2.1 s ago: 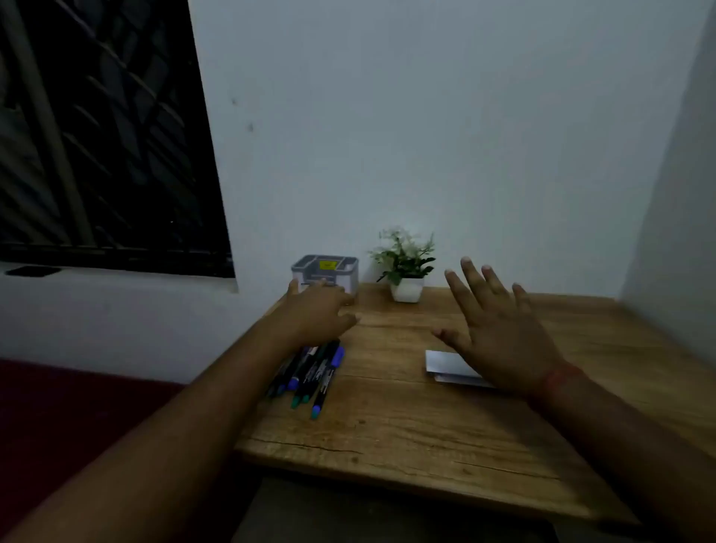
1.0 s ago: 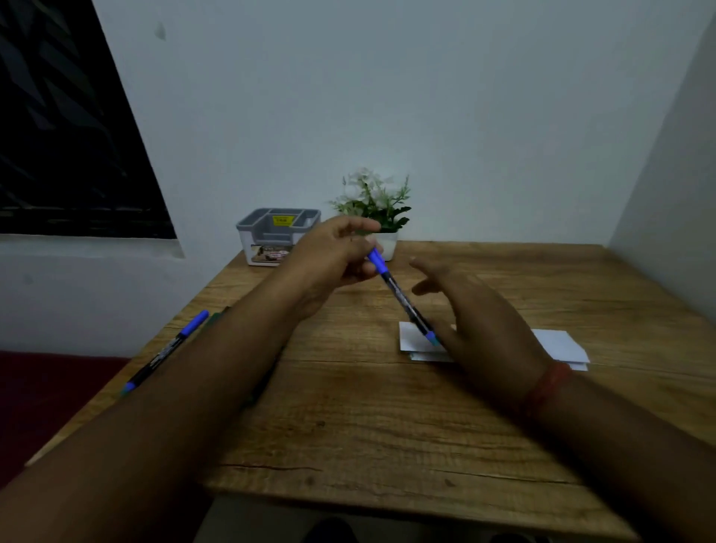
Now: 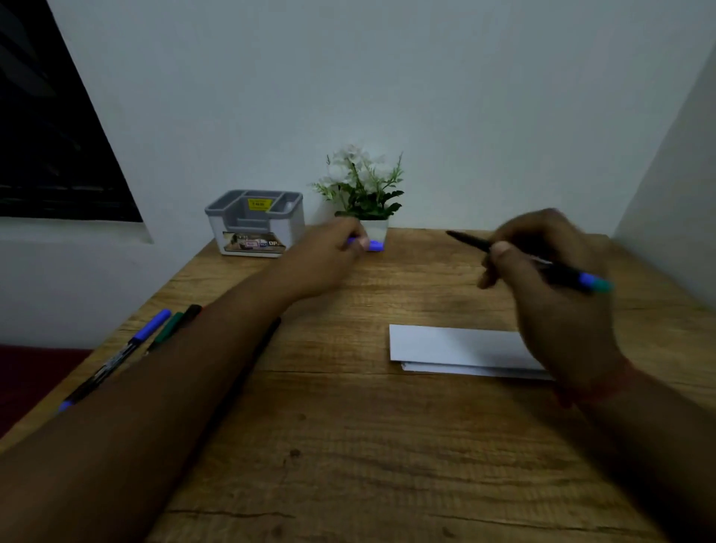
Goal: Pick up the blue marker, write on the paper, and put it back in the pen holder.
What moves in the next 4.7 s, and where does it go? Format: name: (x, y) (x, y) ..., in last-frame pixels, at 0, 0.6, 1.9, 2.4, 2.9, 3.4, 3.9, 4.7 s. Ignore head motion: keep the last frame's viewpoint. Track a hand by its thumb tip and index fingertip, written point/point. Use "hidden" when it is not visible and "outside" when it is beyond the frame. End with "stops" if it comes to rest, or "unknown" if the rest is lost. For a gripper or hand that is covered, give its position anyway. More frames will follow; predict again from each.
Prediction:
blue marker: (530, 263) (440, 319) (487, 330) (483, 343) (482, 342) (485, 340) stops
blue marker cap: (368, 244) (368, 295) stops
folded white paper: (488, 353) (490, 354) (474, 346) stops
left hand: (366, 237)/(365, 247) (388, 306)/(372, 248) (404, 354)/(394, 286) stops
right hand: (499, 242)/(493, 247) (412, 348)/(406, 318) (430, 353)/(425, 344) (423, 361)/(426, 358) (423, 362)/(425, 358) (423, 359)/(427, 356) (426, 356)/(429, 355) (429, 356)/(434, 355)

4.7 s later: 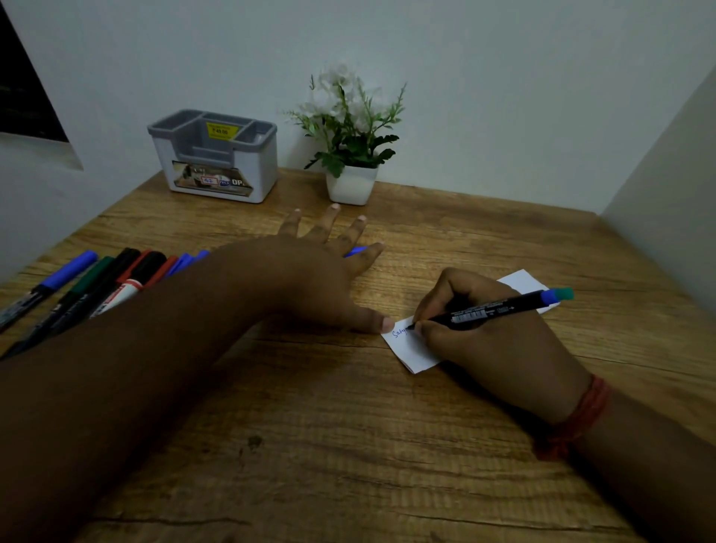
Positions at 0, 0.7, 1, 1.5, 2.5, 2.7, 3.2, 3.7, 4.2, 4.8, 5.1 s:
blue marker: (490, 310) (540, 262) (497, 214) (496, 225) (478, 224) (468, 225) (455, 196) (320, 117) (260, 113) stops
blue marker cap: (355, 251) (355, 251) (355, 251) (374, 235) (411, 207) (413, 213) (401, 199) (327, 167) (292, 132) (263, 102) (252, 90)
left hand: (391, 322)/(383, 241) (394, 297)/(383, 224) (353, 261)/(351, 206) (359, 250)/(364, 240) (396, 229)/(404, 216) (400, 235)/(406, 223) (404, 218)/(408, 187) (238, 183)/(230, 119) (208, 195)/(205, 134) (212, 204)/(212, 144) (216, 214)/(231, 167)
right hand: (420, 327)/(427, 327) (457, 245)/(465, 239) (447, 199)/(454, 190) (455, 209)/(453, 211) (444, 219)/(453, 213) (440, 222)/(441, 221) (422, 201)/(422, 201) (322, 148)/(325, 145) (269, 62)/(276, 69) (246, 86)/(246, 48) (211, 45)/outside

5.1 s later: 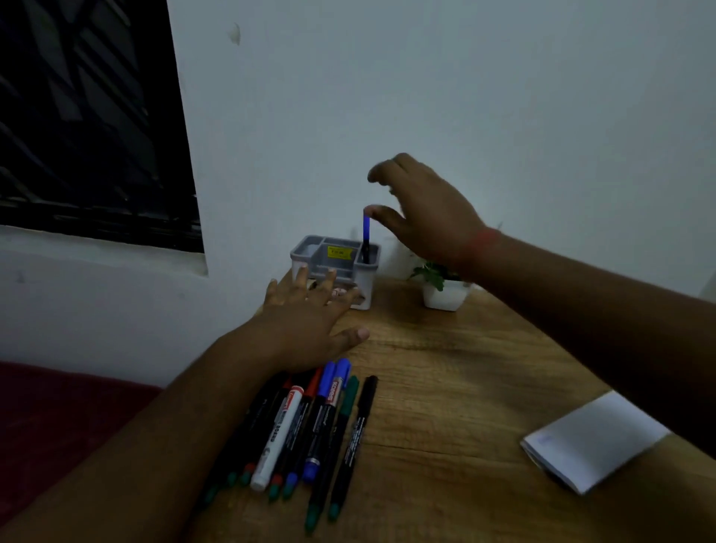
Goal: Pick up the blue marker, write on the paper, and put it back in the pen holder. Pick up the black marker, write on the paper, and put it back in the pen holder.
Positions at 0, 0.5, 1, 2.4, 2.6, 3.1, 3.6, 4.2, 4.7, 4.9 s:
black marker: (352, 447) (343, 451) (492, 362) outside (671, 366) (656, 358) (665, 407) (656, 425) (651, 426) (655, 421)
black marker cap: (367, 395) (426, 361) (503, 318) (535, 341) (532, 380) (554, 397) stops
left hand: (364, 332)/(359, 287) (390, 384)/(361, 377) (490, 291)/(487, 299) (478, 311)/(480, 324) (484, 362)/(487, 357) (527, 376)/(492, 309) (546, 411)/(507, 336) (547, 426)/(512, 350) stops
right hand: (370, 210)/(374, 179) (579, 348)/(571, 318) (555, 405)/(543, 328) (641, 340)/(635, 346) (605, 339)/(602, 342) (596, 337)/(576, 330) (590, 418)/(592, 419) (581, 432)/(586, 434) (580, 440)/(584, 440) (582, 435)/(588, 438)

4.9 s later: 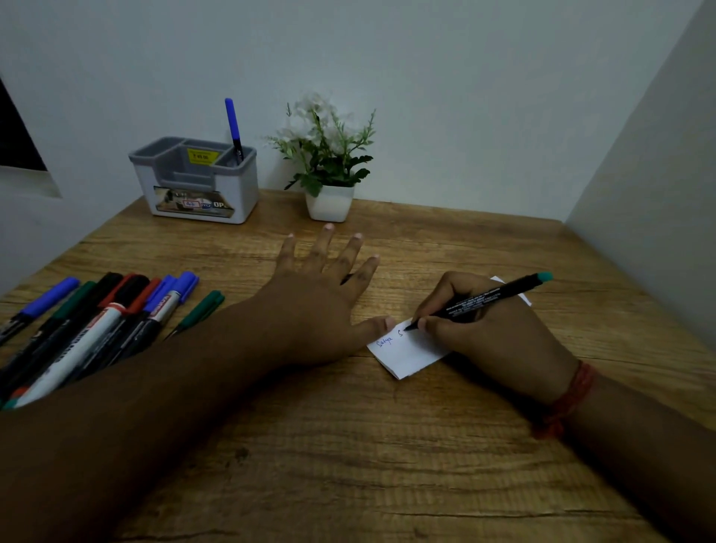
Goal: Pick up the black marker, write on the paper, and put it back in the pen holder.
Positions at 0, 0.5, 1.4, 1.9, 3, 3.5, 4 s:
black marker: (479, 301) (478, 300) (484, 297) (486, 295) (495, 284) (512, 275) (486, 275)
black marker cap: (346, 278) (346, 278) (346, 278) hidden (360, 275) (397, 256) (414, 268)
left hand: (391, 320)/(377, 250) (393, 321)/(379, 249) (393, 320)/(380, 248) (393, 320)/(381, 246) (358, 277)/(359, 271) (387, 264)/(393, 249) (406, 274)/(412, 263)
right hand: (423, 323)/(424, 324) (425, 321)/(425, 324) (431, 318)/(432, 321) (436, 313)/(435, 316) (443, 276)/(437, 259) (468, 264)/(463, 257) (439, 273)/(448, 270)

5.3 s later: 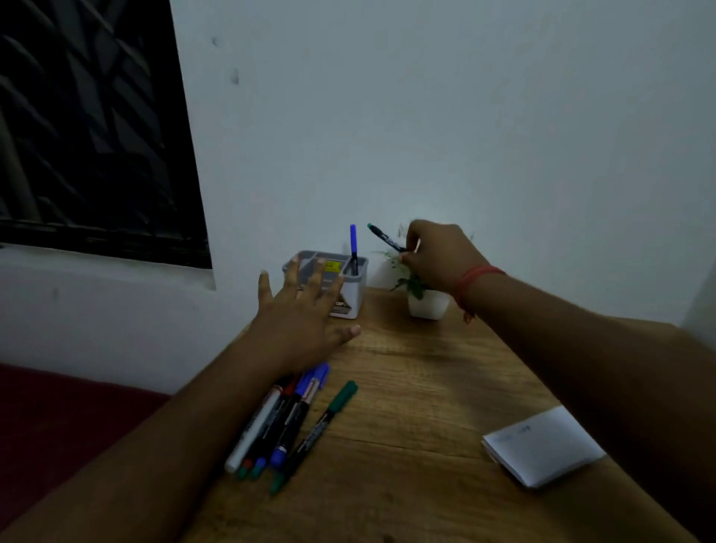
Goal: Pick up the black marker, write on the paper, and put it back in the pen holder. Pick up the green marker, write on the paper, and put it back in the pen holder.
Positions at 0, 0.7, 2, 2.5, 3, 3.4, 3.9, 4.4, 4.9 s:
black marker: (397, 246) (348, 256) (357, 254) stops
green marker: (314, 436) (314, 436) (333, 434) (532, 377) (580, 382) (615, 371) (620, 364) (647, 386) (617, 413)
green marker cap: (342, 396) (342, 396) (363, 399) (480, 335) (510, 360) (481, 362) (467, 378) (480, 383) (480, 383)
left hand: (358, 323)/(343, 267) (340, 321)/(330, 272) (402, 371)/(378, 374) (469, 310)/(480, 323) (509, 336)/(510, 370) (480, 351)/(479, 355) (481, 368)/(464, 342) (508, 380)/(479, 311) (511, 389)/(484, 323)
right hand: (401, 255)/(409, 252) (351, 253)/(359, 223) (538, 362)/(543, 330) (516, 405)/(507, 349) (535, 367)/(536, 377) (568, 348)/(567, 355) (577, 343)/(552, 343) (570, 395)/(572, 391) (551, 423)/(553, 421)

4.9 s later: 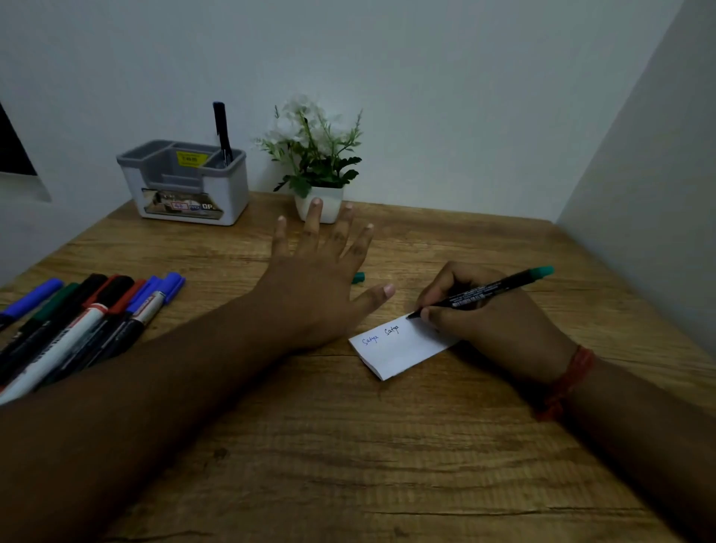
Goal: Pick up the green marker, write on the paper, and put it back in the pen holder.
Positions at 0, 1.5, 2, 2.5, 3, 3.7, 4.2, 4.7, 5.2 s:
green marker: (481, 293) (479, 288) (481, 285) (491, 278) (529, 266) (503, 275) (483, 279) (482, 272) (368, 151)
green marker cap: (357, 278) (357, 278) (357, 278) (357, 278) (357, 278) (383, 267) (395, 279) (412, 278) (360, 213)
left hand: (389, 283)/(370, 217) (383, 279)/(366, 218) (383, 278)/(365, 217) (383, 279)/(366, 218) (362, 283)/(351, 236) (382, 273)/(396, 260) (398, 285)/(410, 271) (413, 282)/(426, 276) (275, 210)/(269, 152)
right hand: (425, 313)/(426, 311) (425, 311)/(431, 310) (429, 310)/(434, 308) (436, 302)/(442, 302) (457, 269)/(467, 264) (457, 268)/(444, 261) (437, 280)/(449, 277) (432, 276)/(442, 277) (344, 156)/(350, 166)

